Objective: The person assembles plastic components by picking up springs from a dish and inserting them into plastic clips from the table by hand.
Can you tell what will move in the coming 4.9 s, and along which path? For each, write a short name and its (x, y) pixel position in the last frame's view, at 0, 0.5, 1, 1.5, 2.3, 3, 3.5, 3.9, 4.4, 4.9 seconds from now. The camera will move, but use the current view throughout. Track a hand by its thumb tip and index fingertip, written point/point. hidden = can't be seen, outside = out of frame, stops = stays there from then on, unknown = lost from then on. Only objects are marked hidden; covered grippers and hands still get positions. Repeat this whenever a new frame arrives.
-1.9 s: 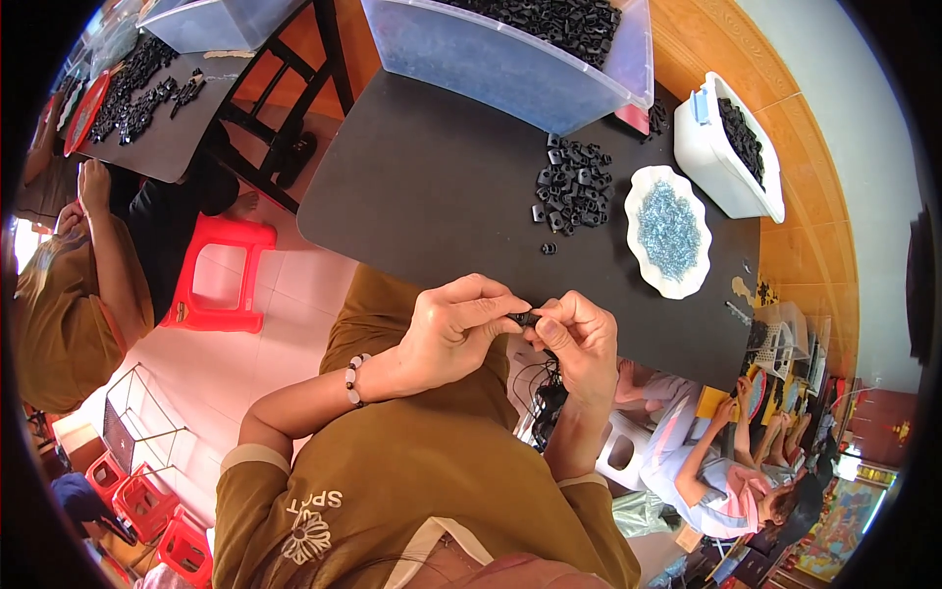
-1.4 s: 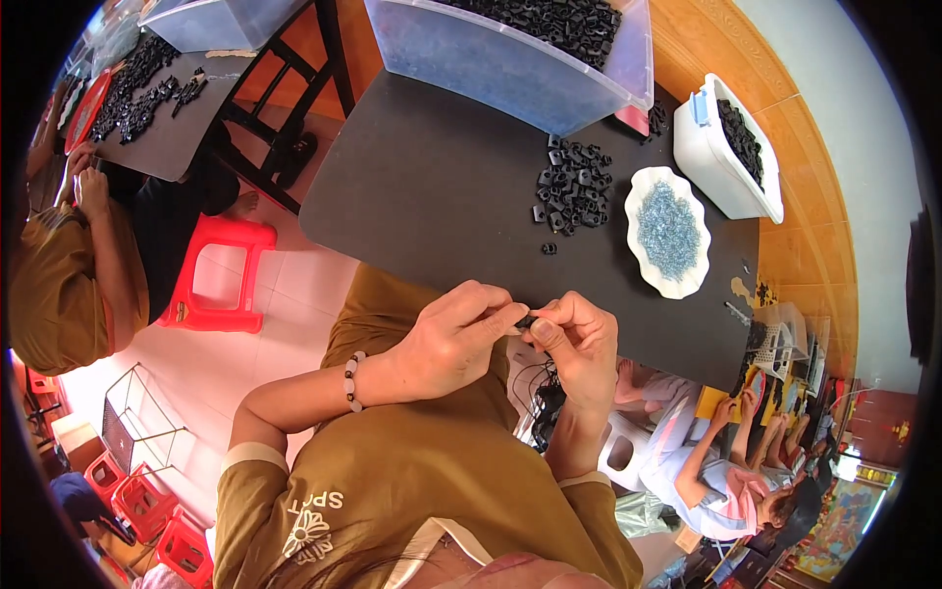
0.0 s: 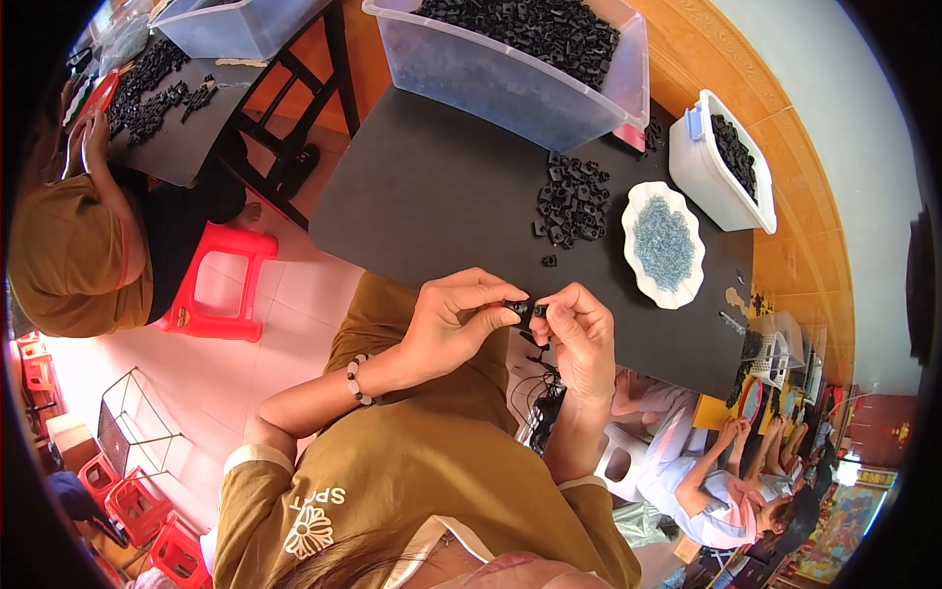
black plastic clip: (524, 309) (519, 313) (519, 313) (522, 315) (525, 329) (539, 310) (550, 326) (549, 320) (546, 301) hidden
left hand: (510, 314)/(523, 296) (509, 320)/(520, 301) (510, 320)/(522, 302) (510, 320)/(521, 301) (491, 328)/(524, 315) (531, 316)/(546, 295) (536, 336)/(558, 314) (539, 331)/(558, 307) (535, 316)/(550, 285) (535, 285)/(535, 272)
right hand: (555, 304)/(544, 308) (536, 310)/(531, 306) (536, 310)/(533, 302) (538, 319)/(540, 316) (525, 328)/(534, 332) (581, 306)/(533, 296) (583, 321)/(526, 308) (584, 316)/(527, 310) (603, 298)/(559, 292) (609, 249)/(602, 253)

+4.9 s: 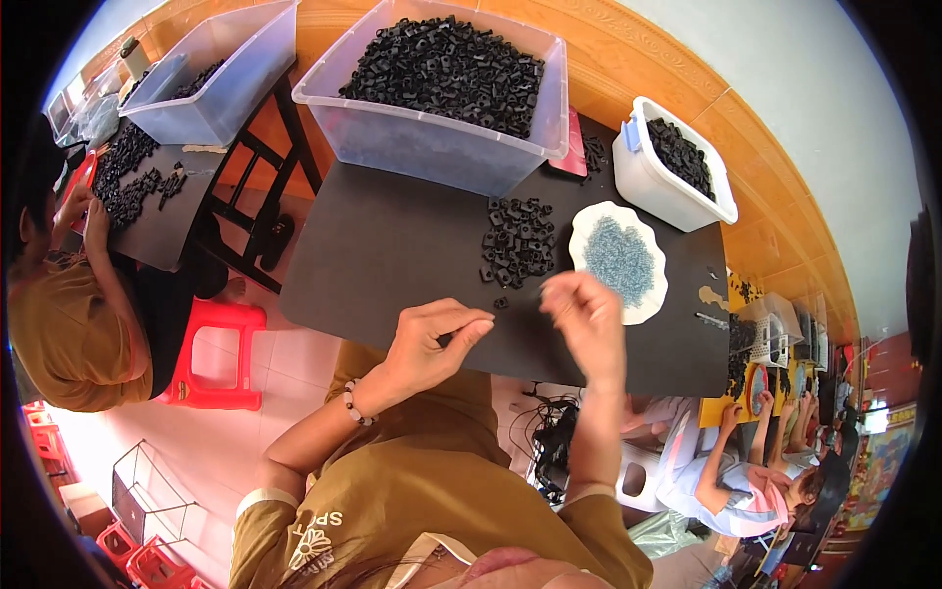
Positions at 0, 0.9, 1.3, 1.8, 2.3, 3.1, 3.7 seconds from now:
left hand: (489, 328)/(488, 316) (482, 324)/(478, 328) (480, 318)/(478, 321) (475, 300)/(480, 287) (482, 317)/(487, 301) (479, 322)/(486, 309) (474, 322)/(482, 313)
right hand: (555, 282)/(551, 287) (520, 286)/(525, 273) (512, 285)/(516, 272) (512, 286)/(514, 278) (496, 320)/(498, 308) (632, 289)/(637, 281) (625, 278)/(631, 276)

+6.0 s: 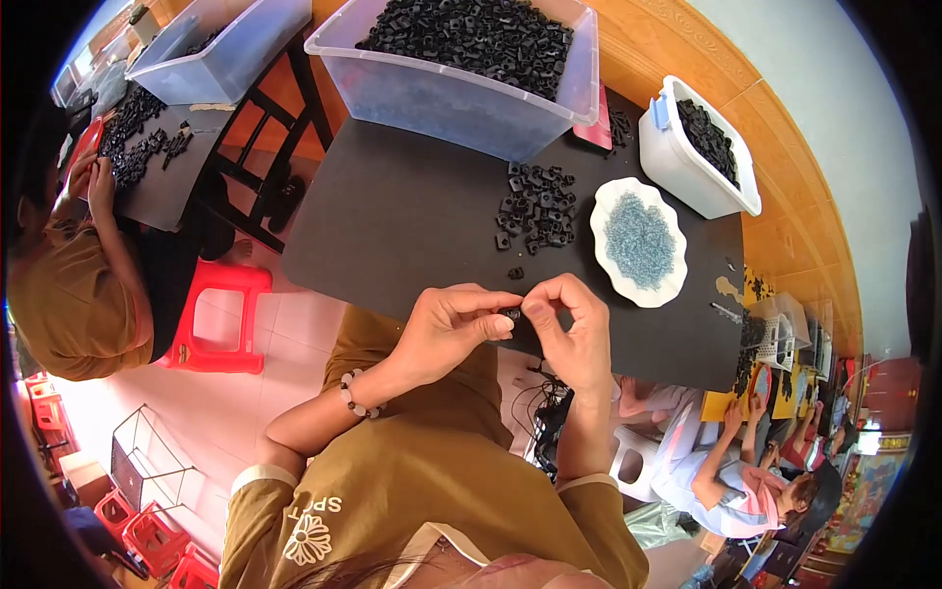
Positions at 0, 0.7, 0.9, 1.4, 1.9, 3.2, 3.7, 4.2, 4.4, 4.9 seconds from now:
black plastic clip housing: (515, 272) (516, 270) (516, 285) (515, 323) (514, 326) (504, 329) (502, 333) (515, 333) stops
black plastic clip insert: (511, 314) (482, 298) (487, 304) (502, 324) (501, 327) (499, 331) stops
left hand: (509, 322)/(519, 301) (481, 311)/(489, 289) (485, 316)/(493, 294) (497, 334)/(506, 309) (497, 335)/(506, 312) (475, 331)/(501, 314) (487, 335)/(506, 319) (500, 338)/(514, 316) (499, 343)/(516, 319) (500, 348)/(511, 323)
right hand: (526, 296)/(536, 300) (524, 274)/(526, 263) (520, 289)/(527, 279) (519, 328)/(524, 321) (519, 331)/(525, 328) (511, 329)/(517, 330) (512, 331)/(514, 334) (554, 328)/(490, 321) (547, 328)/(489, 323) (541, 325)/(488, 327)

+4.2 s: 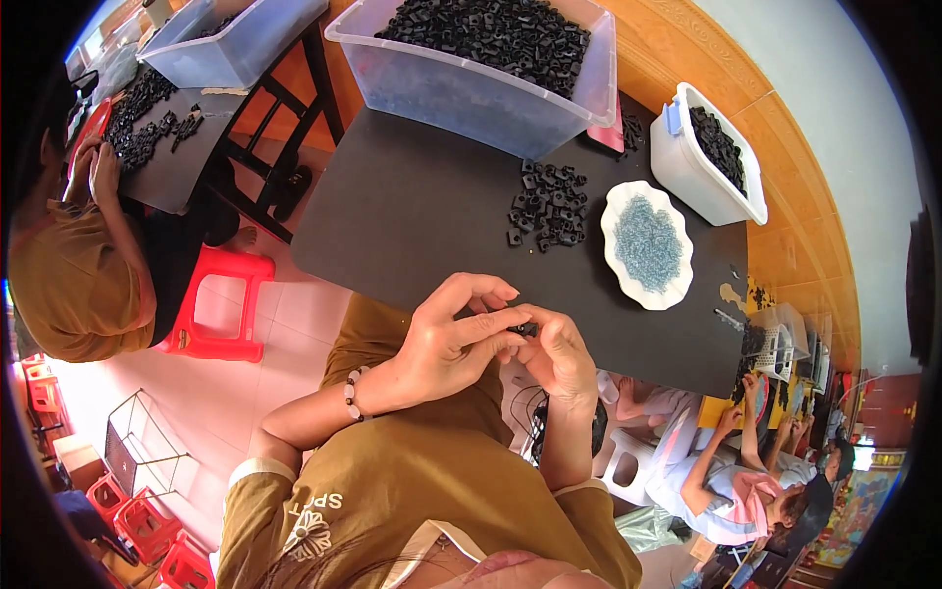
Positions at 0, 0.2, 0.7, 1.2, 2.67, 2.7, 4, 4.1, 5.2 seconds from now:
left hand: (509, 333)/(525, 312) (508, 338)/(527, 314) (510, 343)/(522, 318) (514, 329)/(523, 300) (500, 293)/(499, 295) (502, 293)/(502, 293) (500, 279)/(510, 277) (499, 281)/(509, 278) (549, 281)/(555, 264)
right hand: (565, 325)/(500, 316) (557, 325)/(498, 318) (551, 322)/(498, 321) (550, 308)/(539, 309) (578, 254)/(581, 241) (577, 258)/(580, 244) (652, 288)/(654, 279) (646, 281)/(650, 271) (664, 242)/(657, 244)

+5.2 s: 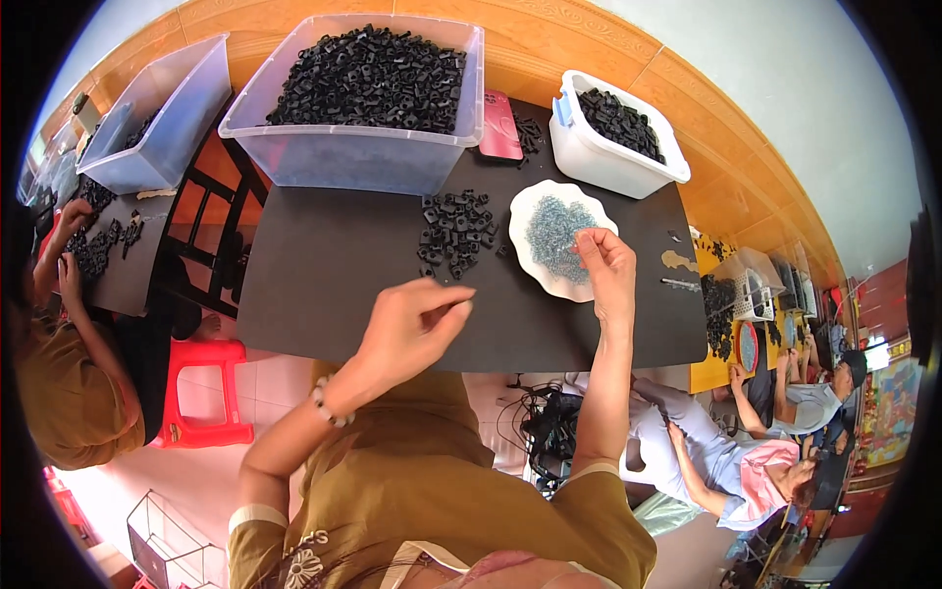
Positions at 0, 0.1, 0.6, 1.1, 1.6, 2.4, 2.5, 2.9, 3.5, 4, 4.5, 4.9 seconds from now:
small metal spring: hidden hidden (574, 241) (587, 234) (560, 257) (472, 345) (470, 347) (455, 346) hidden hidden hidden hidden
left hand: (465, 305)/(468, 287) (500, 285)/(503, 266) (558, 248)/(556, 242) (555, 248)/(550, 257) (554, 262)/(543, 266) (442, 342)/(456, 332) (442, 342)/(457, 333) (436, 345)/(457, 339) (435, 342)/(454, 348) (440, 344)/(460, 366) (437, 342)/(458, 365) (434, 339)/(457, 362)
right hand: (580, 233)/(575, 237) (581, 233)/(574, 237) (584, 228)/(576, 233) (593, 228)/(584, 227) (570, 255)/(569, 252) (478, 337)/(486, 333) (476, 341)/(484, 336) (458, 344)/(468, 339) (450, 358)/(460, 345) (463, 346)/(469, 347) (462, 352)/(472, 349) (456, 369)/(460, 353)

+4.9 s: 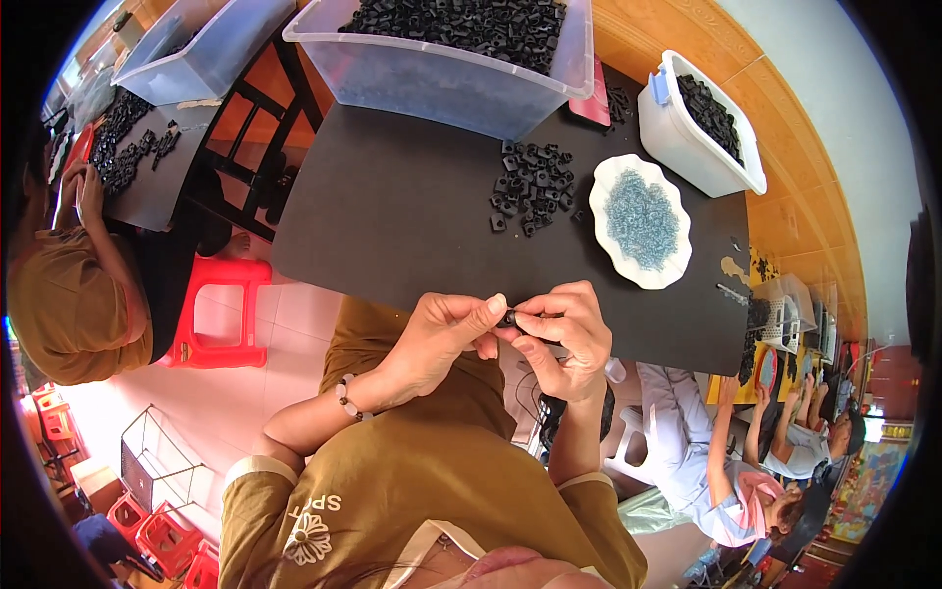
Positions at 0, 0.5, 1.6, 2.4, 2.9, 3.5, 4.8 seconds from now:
black plastic clip insert: (508, 318) hidden (464, 264) (459, 266) (482, 286) (501, 312) (503, 340)
black plastic clip housing: hidden hidden hidden (538, 233) (512, 278) (516, 312) (510, 338)
left hand: (497, 299)/(512, 328) (497, 328)/(511, 332) (467, 279)/(470, 255) (461, 278)/(464, 253) (479, 299)/(487, 272) (492, 318)/(504, 294) (477, 344)/(502, 329)
right hand: (513, 336)/(523, 320) (510, 334)/(512, 322) (525, 231)/(534, 225) (536, 243)/(542, 228) (526, 272)/(524, 262) (521, 316)/(527, 312) (510, 341)/(520, 342)

